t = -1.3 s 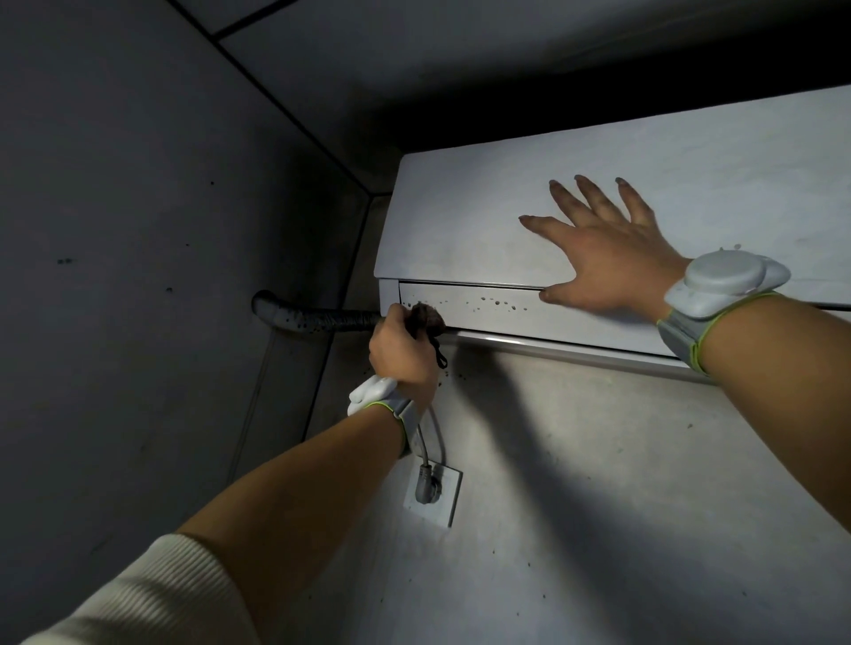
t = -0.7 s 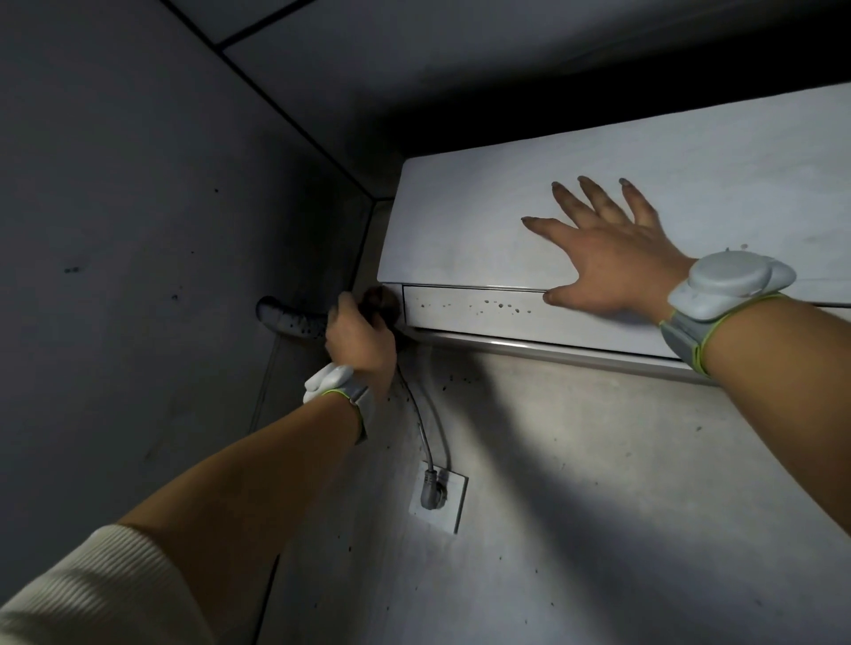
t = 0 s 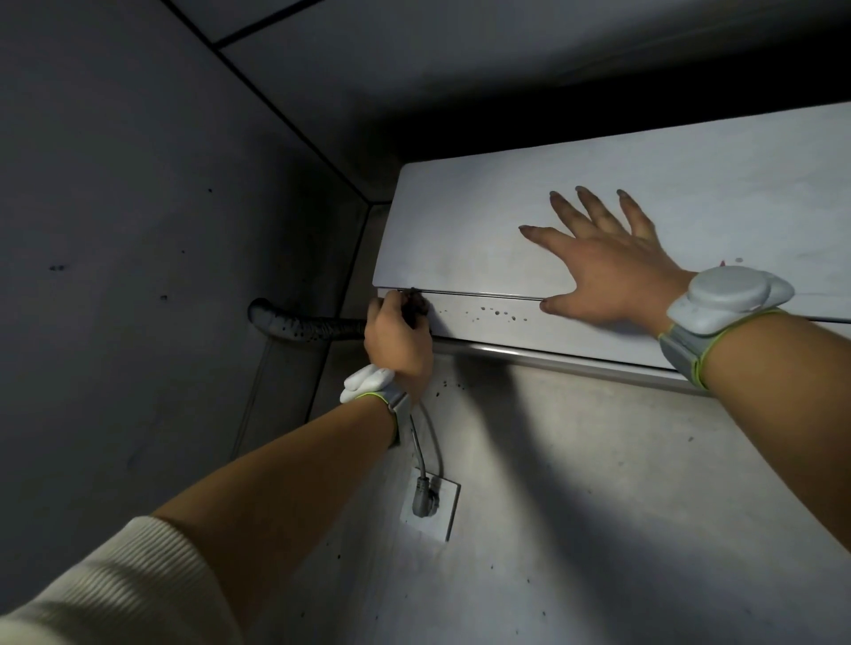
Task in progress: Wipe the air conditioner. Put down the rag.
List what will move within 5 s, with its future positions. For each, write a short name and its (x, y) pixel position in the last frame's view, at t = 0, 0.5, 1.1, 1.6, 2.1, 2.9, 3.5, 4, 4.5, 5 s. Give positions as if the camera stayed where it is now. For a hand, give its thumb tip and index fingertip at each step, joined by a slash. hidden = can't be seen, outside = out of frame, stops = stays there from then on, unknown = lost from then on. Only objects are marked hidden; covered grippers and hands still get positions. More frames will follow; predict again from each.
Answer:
dark brown rag: (414, 305) (433, 306) (465, 307) (524, 322) (498, 336) (564, 316) (825, 452) outside outside hidden
left hand: (411, 313)/(406, 311) (429, 313)/(423, 305) (462, 316)/(456, 309) (521, 325)/(514, 318) (503, 349)/(492, 340) (561, 322)/(557, 309) (824, 465)/(802, 454) outside outside unknown
right hand: (539, 302)/(527, 219) (563, 311)/(539, 222) (602, 317)/(580, 216) (602, 318)/(577, 218) (603, 315)/(578, 216) (629, 317)/(589, 227) outside outside outside unknown

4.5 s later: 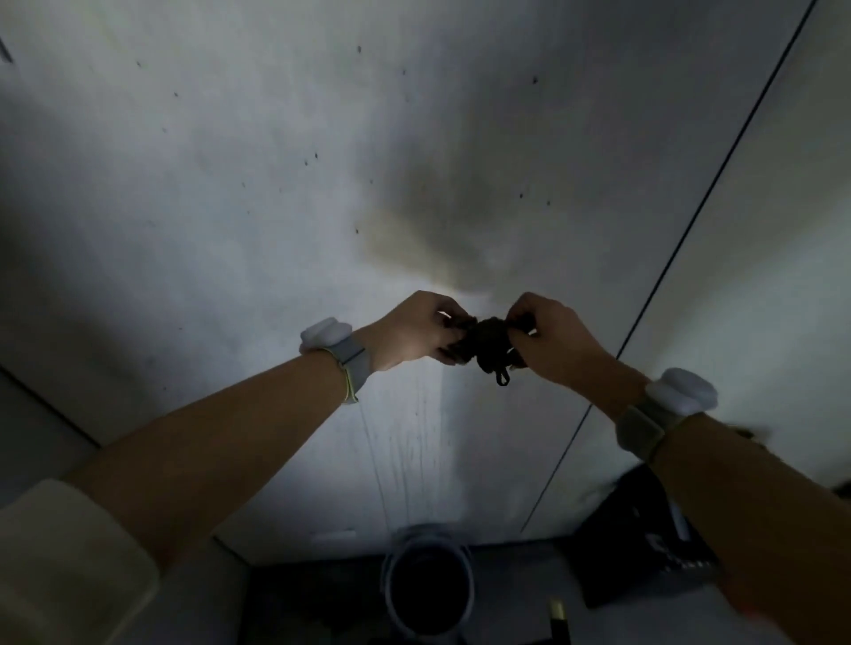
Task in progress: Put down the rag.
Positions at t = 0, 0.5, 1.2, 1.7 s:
dark brown rag: (488, 342) (526, 500) (573, 638) outside
left hand: (460, 336)/(465, 332) (504, 483)/(506, 475) (554, 605)/(543, 618) outside
right hand: (516, 327)/(511, 324) (560, 507)/(550, 500) outside outside

